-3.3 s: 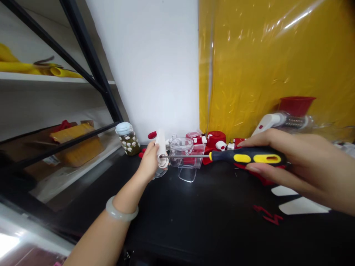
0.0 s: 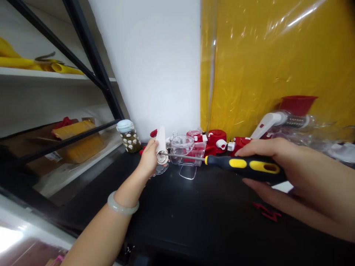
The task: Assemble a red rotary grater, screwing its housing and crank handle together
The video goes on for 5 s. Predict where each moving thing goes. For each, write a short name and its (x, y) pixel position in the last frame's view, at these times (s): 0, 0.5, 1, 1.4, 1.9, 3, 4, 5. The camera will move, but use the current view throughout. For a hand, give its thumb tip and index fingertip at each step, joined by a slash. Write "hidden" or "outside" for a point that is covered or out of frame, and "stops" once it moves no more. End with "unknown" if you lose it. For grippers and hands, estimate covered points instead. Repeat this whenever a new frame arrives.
black and yellow screwdriver: hidden (225, 163) (251, 151) (240, 160) (228, 167) (235, 137) (230, 143) (226, 148)

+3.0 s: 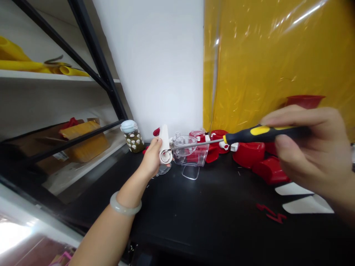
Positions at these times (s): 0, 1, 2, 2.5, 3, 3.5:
black and yellow screwdriver: (240, 137) (235, 144) (231, 148) (228, 151) stops
right hand: (269, 138)/(263, 129) (264, 148)/(256, 140) unknown

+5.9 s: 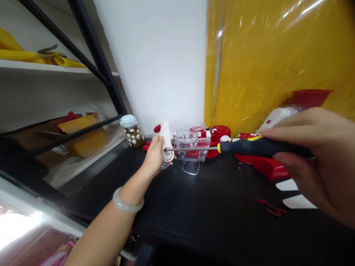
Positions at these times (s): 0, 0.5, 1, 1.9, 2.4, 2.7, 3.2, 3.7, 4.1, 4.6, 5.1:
black and yellow screwdriver: (235, 148) (240, 144) (244, 140) (273, 195) (268, 193) (267, 199) (265, 199) (273, 204) (273, 204) (269, 201) hidden
white crank handle with red knob: (166, 140) (166, 140) (164, 139) (180, 184) (173, 178) stops
left hand: (165, 136)/(166, 137) (165, 137)/(166, 136) (162, 135)/(166, 138) (183, 185)/(184, 182) (178, 181)/(176, 178) (178, 181)/(177, 177) (178, 181)/(176, 176) (180, 180)/(179, 176) (180, 180)/(179, 176) stops

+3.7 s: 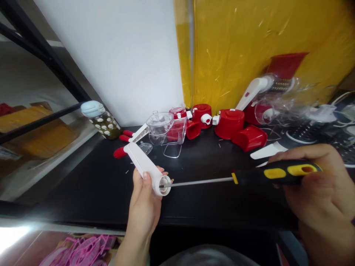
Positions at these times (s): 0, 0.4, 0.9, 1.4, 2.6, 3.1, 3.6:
black and yellow screwdriver: (241, 178) (240, 178) (238, 176) hidden (197, 120) (198, 124) (201, 126)
white crank handle with red knob: (145, 166) (145, 166) (144, 165) (144, 166) (121, 135) (125, 138) (127, 139)
left hand: (149, 170)/(152, 165) (149, 169)/(151, 165) (148, 169)/(150, 165) (148, 169)/(149, 166) (121, 133)/(128, 133) (126, 137)/(132, 139) (129, 137)/(134, 139)
right hand: (308, 173)/(281, 155) (299, 186)/(307, 173) (284, 181)/(289, 169) unknown

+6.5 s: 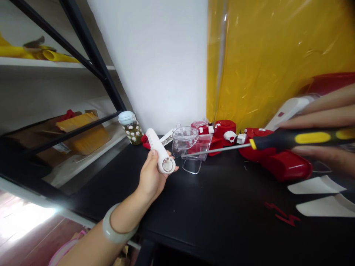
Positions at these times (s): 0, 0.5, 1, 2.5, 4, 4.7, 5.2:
black and yellow screwdriver: hidden (224, 174) (220, 181) (221, 183) (216, 185) stops
white crank handle with red knob: (158, 149) (153, 148) (154, 150) (169, 160) (175, 168) (176, 169) (180, 172)
left hand: (160, 148)/(163, 150) (150, 147)/(158, 141) (150, 148)/(161, 144) (183, 168)/(173, 154) (190, 182)/(182, 162) (190, 182)/(184, 163) (188, 186)/(189, 162)

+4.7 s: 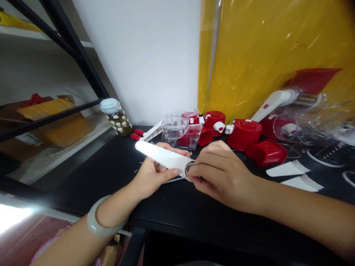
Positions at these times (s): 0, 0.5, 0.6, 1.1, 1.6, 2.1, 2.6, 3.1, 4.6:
black and yellow screwdriver: (204, 173) (204, 173) (204, 173) (204, 173) (204, 173) (204, 173) (204, 173) (204, 173) (227, 161)
white crank handle with red knob: (165, 158) (169, 162) (169, 162) (141, 151) (143, 149) (164, 158) (164, 159) (165, 157) (162, 145)
clear plastic grater housing: (182, 132) (182, 132) (182, 132) (182, 132) (186, 134) (211, 134) stops
left hand: (179, 171)/(173, 152) (177, 174)/(179, 151) (176, 175)/(179, 151) (138, 145)/(152, 139) (143, 140)/(153, 140) (171, 152)/(173, 144) (171, 150)/(171, 162) (172, 149)/(174, 160) (164, 135)/(169, 133)
right hand: (191, 176)/(191, 178) (191, 182)/(191, 182) (192, 184)/(191, 184) (190, 153)/(195, 115) (198, 144)/(200, 119) (228, 143)/(223, 115) (230, 140)/(229, 106) (214, 186)/(210, 177) (237, 167)/(232, 160)

